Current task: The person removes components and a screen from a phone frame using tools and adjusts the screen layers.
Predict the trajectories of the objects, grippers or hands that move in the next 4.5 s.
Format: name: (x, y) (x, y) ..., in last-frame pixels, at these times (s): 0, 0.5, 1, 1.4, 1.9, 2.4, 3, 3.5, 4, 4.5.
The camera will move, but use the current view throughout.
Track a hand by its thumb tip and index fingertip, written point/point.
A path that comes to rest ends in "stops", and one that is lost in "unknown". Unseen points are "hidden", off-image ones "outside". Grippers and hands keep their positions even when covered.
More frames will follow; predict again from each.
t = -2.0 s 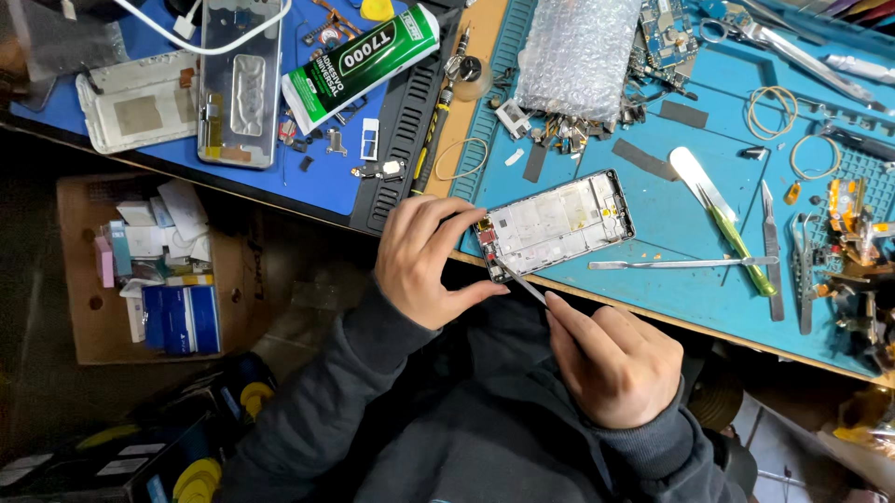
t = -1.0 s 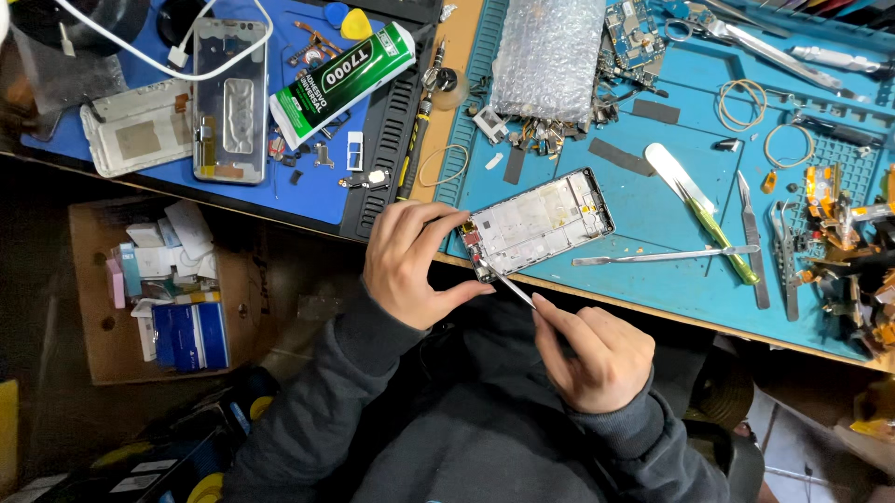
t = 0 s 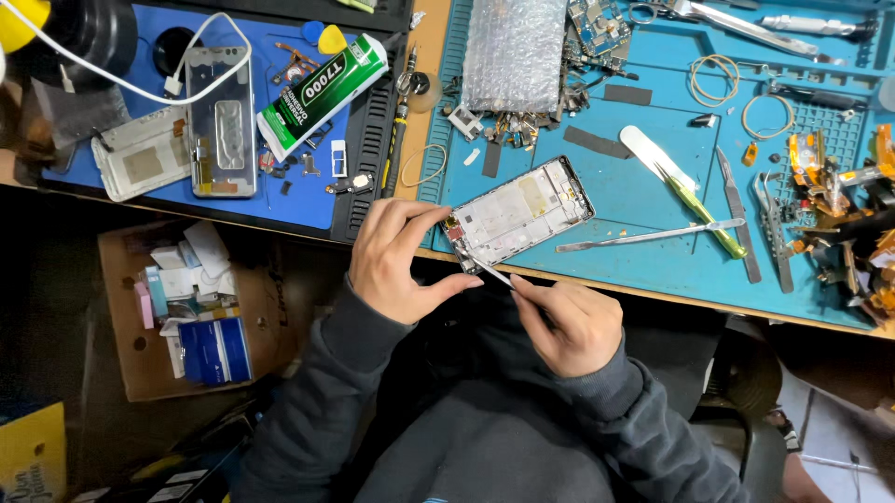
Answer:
phone frame with cracked black screen: (519, 214) (515, 215) (476, 222) (513, 215) (513, 214) (528, 215) (528, 215) (528, 215) (507, 214) (517, 215)
thin metal spudger: (512, 285) (513, 290) (475, 253) (503, 285) (506, 289) (548, 304) (681, 388) (645, 362) (587, 323) (520, 283)
left hand: (481, 280)/(449, 213) (477, 282)/(445, 216) (475, 281)/(447, 213) (474, 281)/(444, 213) (461, 254)/(458, 235) (512, 224)/(505, 218) (792, 170)/(826, 170) (488, 201)/(479, 165) (475, 260)/(425, 199) (472, 265)/(438, 224)
right hand: (517, 295)/(518, 291) (521, 301)/(521, 298) (487, 241)/(515, 238) (512, 306)/(509, 292) (518, 306)/(514, 293) (560, 324)/(555, 306) (687, 408)/(699, 395) (656, 373)/(658, 360) (598, 329)/(599, 318) (534, 293)/(528, 279)

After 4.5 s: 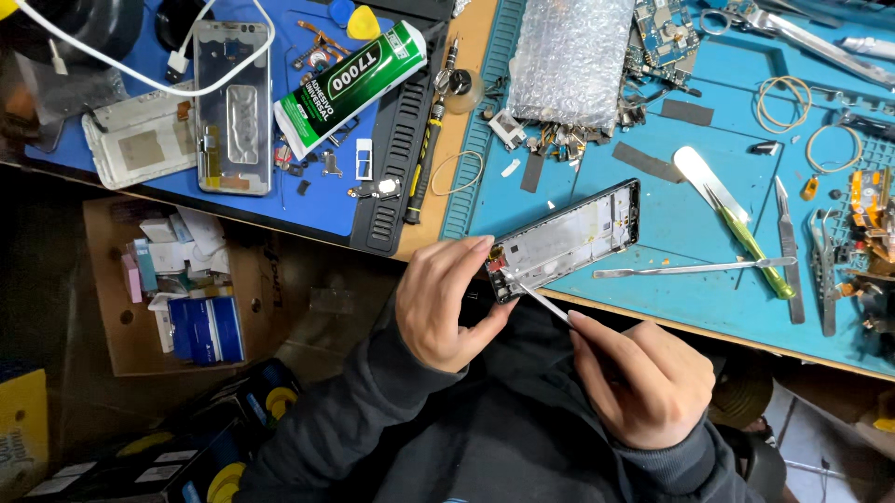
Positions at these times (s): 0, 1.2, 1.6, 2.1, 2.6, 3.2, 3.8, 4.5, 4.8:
thin metal spudger: (566, 317) (547, 300) (546, 296) (564, 302) (590, 305) (590, 297) (590, 296) (584, 303) (642, 349)
small red phone component: (496, 263) (496, 263) (497, 262) (498, 262) (497, 258) (495, 257) (499, 259) (508, 243) (655, 248)
left hand: (512, 291)/(484, 248) (538, 303)/(494, 231) (499, 257)/(505, 249) (505, 254)/(499, 251) (503, 252)/(493, 248) (506, 252)/(493, 243) (507, 253)/(494, 247) (501, 238)/(494, 233) (639, 247)/(640, 233)
right hand: (581, 329)/(576, 314) (565, 317)/(554, 308) (571, 320)/(555, 309) (567, 313)/(566, 298) (595, 317)/(596, 303) (597, 310)/(596, 299) (601, 310)/(599, 301) (598, 317)/(594, 309) (646, 360)/(648, 350)

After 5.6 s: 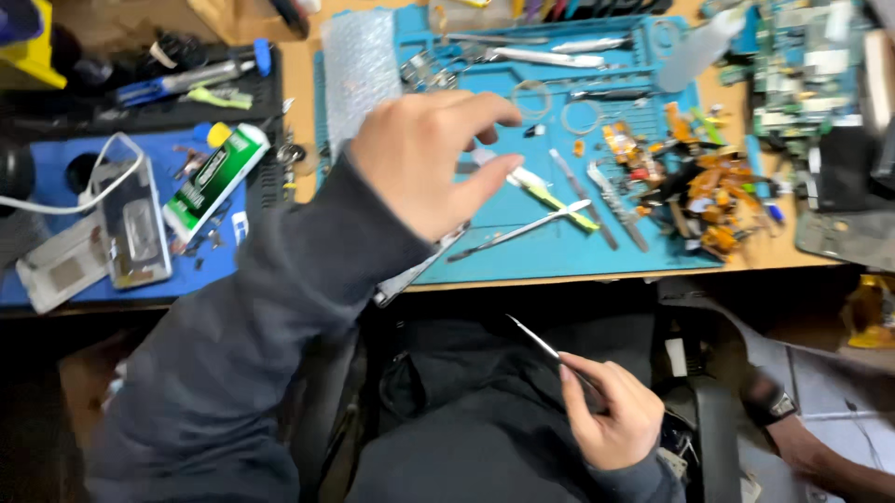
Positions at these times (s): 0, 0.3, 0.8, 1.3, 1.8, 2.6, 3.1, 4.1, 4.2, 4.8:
phone frame with cracked black screen: (417, 265) (417, 265) (407, 235) (408, 239) (404, 242) (411, 232) (414, 232) (409, 243) (408, 241) (397, 241)
thin metal spudger: (555, 355) (516, 347) (489, 327) (485, 332) (467, 327) (443, 313) (417, 290) (407, 249) (414, 248) (403, 247)
left hand: (516, 161)/(516, 128) (341, 268)/(313, 232) (379, 287)/(328, 249) (378, 288)/(331, 262) (386, 295)/(327, 263) (387, 284)/(337, 257) (398, 278)/(339, 239) (409, 290)/(337, 240) (407, 290)/(334, 239) (401, 287)/(338, 240)
right hand: (565, 367)/(563, 358) (527, 355)/(525, 346) (497, 331)/(496, 322) (493, 336)/(494, 325) (477, 326)/(478, 319) (452, 317)/(449, 309) (429, 296)/(422, 283) (417, 241)/(413, 239) (424, 244)/(421, 240) (403, 233)/(421, 230)

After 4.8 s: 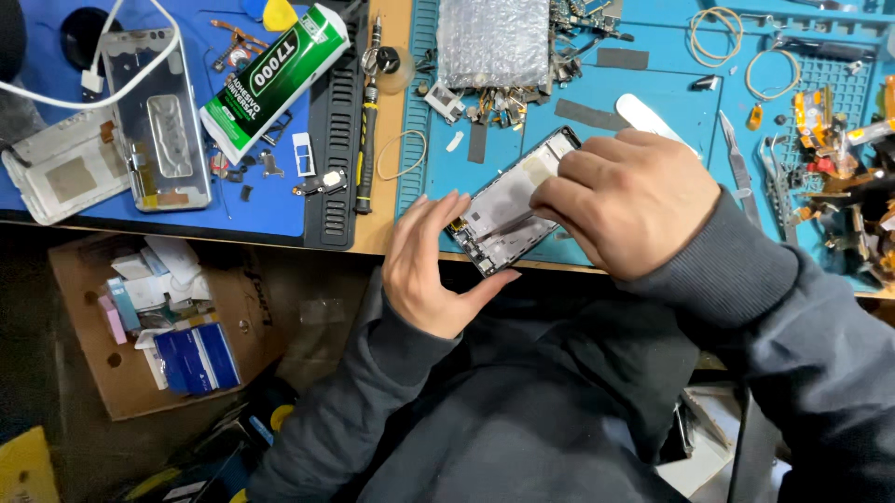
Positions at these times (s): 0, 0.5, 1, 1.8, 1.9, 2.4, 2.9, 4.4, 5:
phone frame with cracked black screen: (513, 204) (521, 202) (518, 201) (518, 200) (520, 200) (520, 200) (522, 201) (537, 208) (537, 208)
thin metal spudger: (529, 217) (534, 217) (533, 220) (530, 217) (532, 217) (531, 224) (528, 221) (623, 348) (626, 361)
tiny dark phone component: hidden (468, 240) (468, 240) (468, 240) (468, 240) (468, 240) (468, 240) (583, 71) hidden
left hand: (520, 267)/(453, 198) (526, 281)/(468, 220) (517, 275)/(470, 214) (515, 279)/(471, 237) (516, 279)/(473, 238) (516, 281)/(472, 242) (508, 267)/(472, 231) (582, 80)/(569, 79) (522, 119)/(539, 113)
right hand: (535, 201)/(554, 198) (543, 210)/(559, 204) (542, 204)/(568, 204) (541, 205)/(564, 207) (540, 209)/(565, 206) (540, 213)/(561, 217) (538, 214)/(559, 206) (642, 354)/(635, 352) (640, 367)/(634, 359)

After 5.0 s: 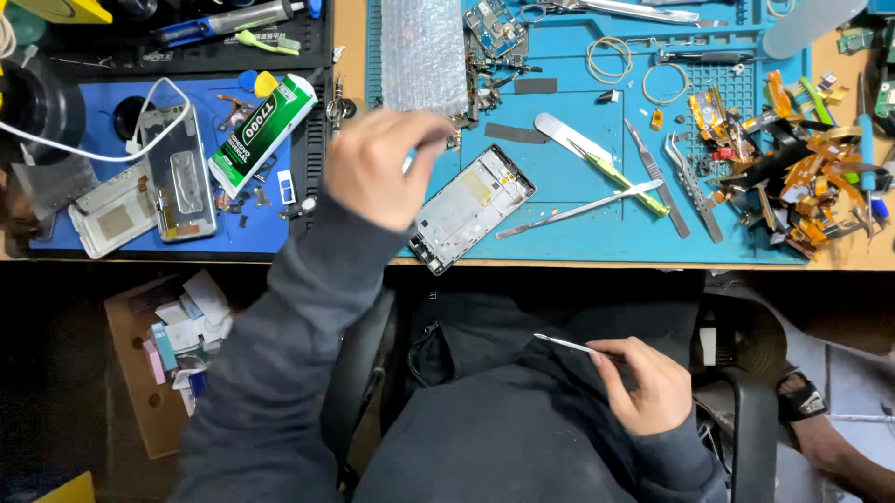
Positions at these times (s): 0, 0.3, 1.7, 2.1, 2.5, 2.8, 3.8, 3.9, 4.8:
phone frame with cracked black screen: (470, 210) (473, 206) (450, 198) (444, 195) (442, 163) (459, 150) (462, 123) (462, 123) (475, 111)
thin metal spudger: (585, 349) (578, 343) (529, 157) (517, 149) stops
flat rounded metal pry blade: (573, 141) (573, 141) (573, 141) (563, 128) (567, 121) (569, 109) (586, 120) (572, 126) (542, 136)
left hand: (439, 137)/(448, 130) (486, 255)/(436, 195) (416, 175)/(414, 174) (423, 190)/(413, 176) (460, 136)/(441, 120) (474, 115)/(467, 95) outside/(502, 13) outside/(493, 16) (424, 24)/(489, 33)
right hand: (595, 352)/(591, 347) (588, 344)/(583, 339) (567, 190)/(542, 172) (576, 136)/(588, 115) (568, 130)/(585, 118) (579, 115)/(579, 104) (579, 115)/(623, 95) (565, 126)/(626, 90) (530, 111)/(526, 109)

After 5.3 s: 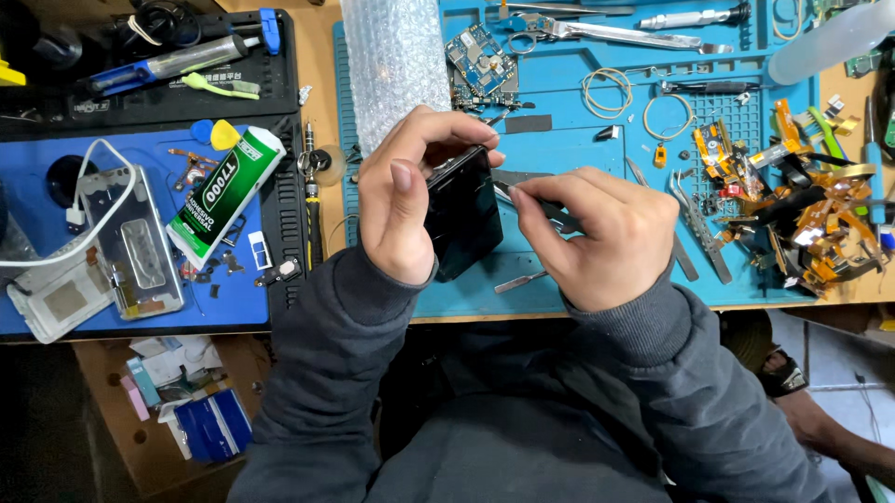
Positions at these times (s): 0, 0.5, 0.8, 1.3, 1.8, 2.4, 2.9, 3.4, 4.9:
phone frame with cracked black screen: (464, 212) (463, 217) (465, 218) (467, 219) (457, 222) (457, 223) (443, 221) (445, 216) (451, 221)
flat rounded metal pry blade: (540, 207) (535, 218) (541, 233) (545, 233) (545, 225) (541, 228) (525, 227) (531, 229) (525, 223)
left hand: (396, 166)/(487, 137) (400, 167)/(486, 144) (402, 163)/(485, 144) (403, 153)/(484, 139) (410, 144)/(489, 149) (411, 147)/(486, 151) (399, 91)/(465, 114) (377, 92)/(450, 110) (379, 95)/(463, 133)
right hand: (521, 188)/(521, 197) (519, 200)/(518, 210) (520, 215)/(522, 227) (517, 218)/(519, 225) (513, 216)/(519, 220) (515, 217)/(515, 220) (498, 221)/(499, 226) (504, 219)/(503, 226) (508, 208)/(513, 225)

